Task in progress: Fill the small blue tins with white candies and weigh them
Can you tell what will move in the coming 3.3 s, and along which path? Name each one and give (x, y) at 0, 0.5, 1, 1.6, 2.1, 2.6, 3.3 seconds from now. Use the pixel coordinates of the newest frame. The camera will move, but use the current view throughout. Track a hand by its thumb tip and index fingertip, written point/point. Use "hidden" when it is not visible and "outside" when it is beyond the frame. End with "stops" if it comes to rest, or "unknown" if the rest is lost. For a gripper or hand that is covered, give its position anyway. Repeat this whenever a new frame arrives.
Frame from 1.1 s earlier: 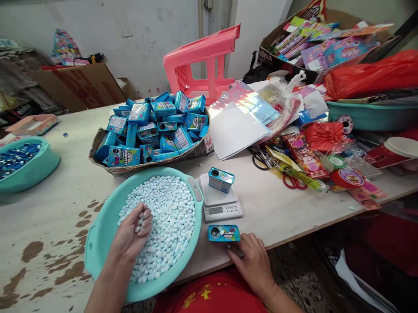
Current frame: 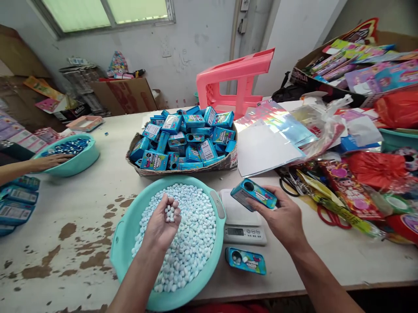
small blue tin: (253, 196) (192, 215) (193, 216) (243, 200) stops
left hand: (169, 196)/(171, 201) (165, 181)/(173, 193) (174, 180)/(186, 182) (181, 231)/(178, 239) unknown
right hand: (245, 198)/(254, 191) (188, 225)/(191, 209) (189, 227)/(192, 211) (242, 202)/(247, 192) (288, 210)/(284, 208) (280, 221)/(276, 219) (251, 211)/(257, 197)

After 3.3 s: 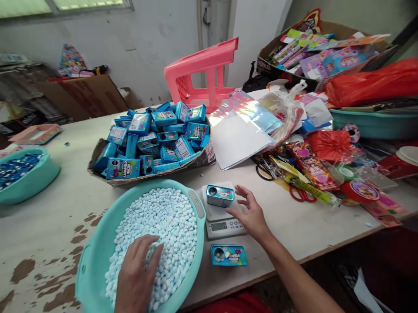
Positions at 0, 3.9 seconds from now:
left hand: (161, 248)/(160, 241) (135, 281)/(148, 264)
right hand: (229, 205)/(234, 189) (219, 188)/(215, 186)

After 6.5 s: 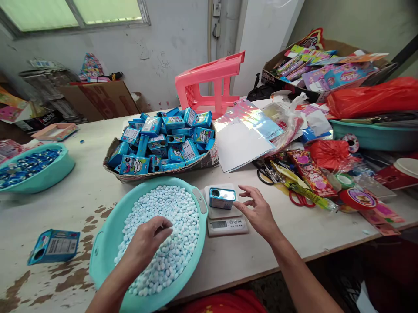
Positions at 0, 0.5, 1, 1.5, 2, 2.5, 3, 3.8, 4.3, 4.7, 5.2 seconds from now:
left hand: (173, 225)/(172, 230) (215, 190)/(220, 190) (186, 202)/(187, 201) (175, 218)/(179, 213) (210, 194)/(218, 196) (188, 210)/(188, 207) (176, 211)/(173, 216) (212, 187)/(217, 190) (183, 195)/(183, 197) (204, 189)/(208, 191) (225, 211)/(226, 185)
right hand: (237, 201)/(240, 187) (262, 210)/(262, 204) (266, 212)/(265, 207) (264, 213)/(263, 208) (264, 213)/(263, 209) (267, 213)/(265, 208) (265, 213)/(263, 209) (267, 215)/(265, 211) (262, 215)/(260, 211) (262, 216)/(260, 212) (249, 211)/(248, 205)

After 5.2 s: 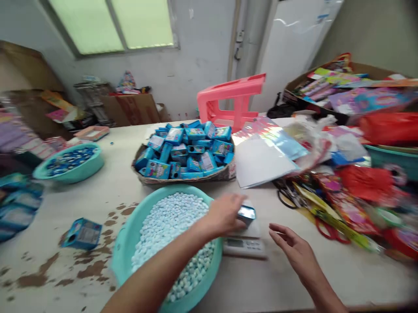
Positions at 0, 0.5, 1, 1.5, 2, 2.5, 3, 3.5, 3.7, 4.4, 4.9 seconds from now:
small blue tin: (244, 215) (116, 178) (87, 209) stops
small blue tin: hidden hidden hidden (158, 169) (220, 229) (221, 246) (197, 246) (178, 240) (178, 235) (177, 233) (178, 231)
left hand: (245, 227)/(247, 200) (114, 174)/(99, 163) (108, 178)/(103, 175) (161, 173)/(152, 161) (183, 251)/(180, 216) (192, 243)/(196, 230) (172, 217)/(172, 222) (155, 199)/(160, 206) (153, 196)/(158, 206) (158, 198)/(161, 205) (147, 199)/(154, 203)
right hand: (270, 231)/(269, 226) (275, 222)/(277, 218) (245, 206)/(246, 202) (240, 208)/(241, 203) (207, 247)/(215, 211) (219, 237)/(220, 222) (194, 244)/(198, 229) (172, 243)/(175, 228) (172, 239)/(176, 225) (171, 239)/(174, 226) (177, 240)/(182, 224)

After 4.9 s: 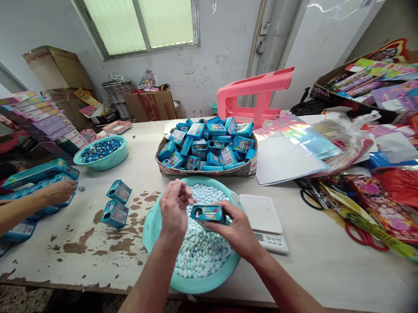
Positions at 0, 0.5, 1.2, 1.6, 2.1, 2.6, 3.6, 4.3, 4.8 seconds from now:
small blue tin: (208, 215) (218, 219) (209, 218) (207, 218) (208, 220) (208, 215) (263, 206) stops
small blue tin: hidden hidden hidden hidden hidden hidden hidden (221, 133) (208, 216)
right hand: (207, 222)/(211, 209) (216, 222)/(221, 207) (206, 230)/(208, 216) (204, 228)/(207, 214) (206, 226)/(208, 213) (208, 225)/(210, 211) (265, 167)/(269, 160) (226, 135)/(228, 127) (208, 224)/(209, 210)

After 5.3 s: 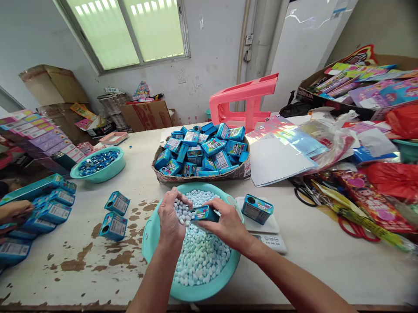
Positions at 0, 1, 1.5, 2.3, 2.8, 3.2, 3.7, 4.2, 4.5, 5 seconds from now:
small blue tin: (204, 214) (207, 215) (217, 212) (201, 226) (204, 219) (205, 221) (208, 215) (209, 223) (209, 225) (322, 233)
left hand: (178, 189)/(180, 198) (191, 190)/(195, 201) unknown
right hand: (199, 227)/(201, 213) (201, 225)/(203, 212) (218, 215)/(222, 200) (202, 231)/(204, 220) (201, 225)/(203, 213) (200, 225)/(203, 213) (202, 225)/(204, 212) (203, 232)/(206, 218) (201, 236)/(204, 220) (327, 237)/(341, 229)

